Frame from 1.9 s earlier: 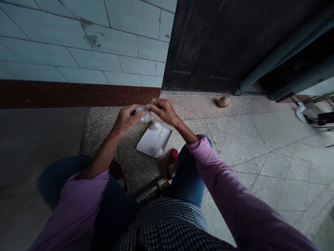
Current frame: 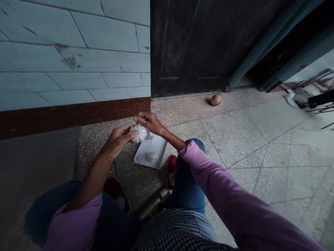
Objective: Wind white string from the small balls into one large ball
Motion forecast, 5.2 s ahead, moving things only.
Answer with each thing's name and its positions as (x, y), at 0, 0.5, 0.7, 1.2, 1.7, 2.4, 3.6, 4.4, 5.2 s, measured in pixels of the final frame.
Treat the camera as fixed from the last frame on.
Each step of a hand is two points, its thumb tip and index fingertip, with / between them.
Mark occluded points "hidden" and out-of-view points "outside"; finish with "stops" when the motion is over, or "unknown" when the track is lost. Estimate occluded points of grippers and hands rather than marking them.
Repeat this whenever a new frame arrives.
large white string ball: (139, 132) (122, 123) (119, 125) (137, 134) (137, 133) (127, 126) (136, 131) (137, 128) (104, 105)
left hand: (142, 131)/(136, 131) (121, 118)/(117, 120) (122, 120)/(115, 119) (140, 131)/(132, 134) (139, 128)/(136, 132) (126, 125)/(125, 120) (134, 131)/(134, 124) (142, 132)/(137, 124) (111, 106)/(107, 103)
right hand: (126, 118)/(139, 123) (126, 128)/(133, 132) (124, 133)/(134, 136) (124, 120)/(142, 124) (123, 118)/(142, 123) (124, 119)/(141, 126) (123, 118)/(144, 123) (129, 115)/(145, 123) (109, 123)/(123, 127)

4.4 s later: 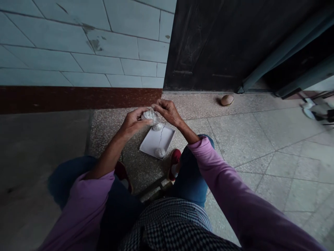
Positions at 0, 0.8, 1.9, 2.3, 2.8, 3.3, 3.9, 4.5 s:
large white string ball: (149, 116) (123, 89) (135, 95) (151, 109) (152, 107) (136, 96) (152, 109) (136, 97)
left hand: (154, 121)/(150, 112) (130, 90)/(125, 88) (140, 96)/(134, 93) (154, 113)/(152, 108) (155, 107)/(153, 104) (139, 96)/(133, 93) (155, 105)/(152, 106) (145, 98)/(135, 93)
right hand: (143, 102)/(157, 112) (126, 107)/(137, 113) (133, 106)/(144, 114) (141, 94)/(156, 104) (143, 90)/(158, 100) (136, 104)/(146, 114) (143, 90)/(157, 103) (133, 108)/(145, 117)

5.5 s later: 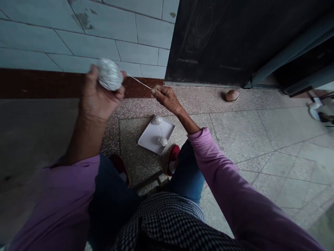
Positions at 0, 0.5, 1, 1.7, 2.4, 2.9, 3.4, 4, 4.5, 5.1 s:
large white string ball: (109, 75) (74, 77) (27, 81) (130, 88) (144, 101) (132, 92) (147, 108) (135, 93) (147, 108) (146, 101)
right hand: (139, 84)/(153, 99) (175, 85)/(181, 93) (180, 95)/(175, 91) (127, 103)/(136, 114) (137, 85)/(153, 99) (130, 111)/(142, 116) (140, 85)/(156, 99) (132, 108)/(142, 115) (139, 85)/(155, 99) (143, 85)/(151, 97)

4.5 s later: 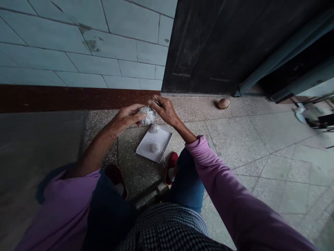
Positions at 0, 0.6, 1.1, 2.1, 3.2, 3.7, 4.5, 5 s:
large white string ball: (147, 115) (145, 109) (133, 103) (145, 112) (144, 117) (139, 114) (133, 106) (143, 117)
left hand: (151, 116)/(149, 111) (146, 109)/(143, 101) (135, 101)/(130, 98) (148, 113)/(143, 106) (150, 117)/(142, 118) (146, 113)/(141, 108) (140, 105)/(131, 102) (147, 111)/(142, 111)
right hand: (139, 95)/(154, 107) (142, 95)/(149, 106) (135, 113)/(139, 120) (141, 93)/(151, 107) (137, 105)/(149, 112) (135, 100)/(147, 109) (134, 113)/(139, 120) (134, 104)/(147, 113)

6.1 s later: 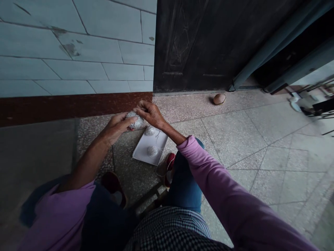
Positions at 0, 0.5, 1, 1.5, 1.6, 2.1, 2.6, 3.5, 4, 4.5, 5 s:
large white string ball: (135, 121) (130, 116) (123, 118) (140, 128) (140, 128) (133, 124) (132, 119) (132, 119) (135, 120) (133, 114) (133, 119)
left hand: (142, 119)/(139, 115) (133, 113)/(131, 111) (131, 119)/(122, 115) (146, 125)/(140, 128) (147, 127)/(138, 130) (139, 124)/(136, 117) (138, 120)/(133, 111) (137, 120)/(134, 114) (139, 123)/(135, 109) (139, 118)/(136, 106) (135, 122)/(133, 109)
right hand: (131, 107)/(140, 113) (128, 104)/(138, 113) (120, 124)/(133, 128) (125, 112)/(143, 118) (126, 114)/(143, 118) (122, 110)/(138, 117) (121, 113)/(136, 117) (121, 111)/(130, 117) (123, 118)/(130, 120) (123, 111)/(129, 113) (123, 119)/(129, 118)

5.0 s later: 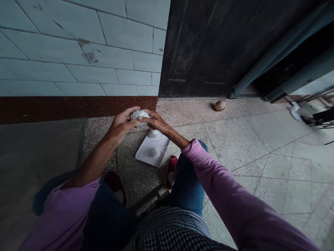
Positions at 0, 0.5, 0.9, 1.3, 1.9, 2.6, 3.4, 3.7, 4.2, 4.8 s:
large white string ball: (140, 119) (137, 113) (140, 116) (136, 112) (142, 118) (133, 111) (140, 113) (134, 105) (138, 114) (142, 115)
left hand: (142, 122)/(141, 110) (142, 115)/(139, 110) (145, 117)/(142, 112) (140, 115)/(131, 109) (144, 118)/(138, 113) (139, 112)/(129, 106) (143, 114)/(141, 110) (139, 107)/(131, 102) (143, 115)/(140, 110) (146, 114)/(142, 111)
right hand: (132, 118)/(137, 118) (134, 112)/(141, 119) (145, 103)/(150, 111) (136, 117)/(141, 124) (144, 102)/(151, 113) (136, 125)/(137, 131) (142, 102)/(150, 113) (139, 113)/(140, 119) (140, 108)/(148, 116) (142, 102)/(151, 113)

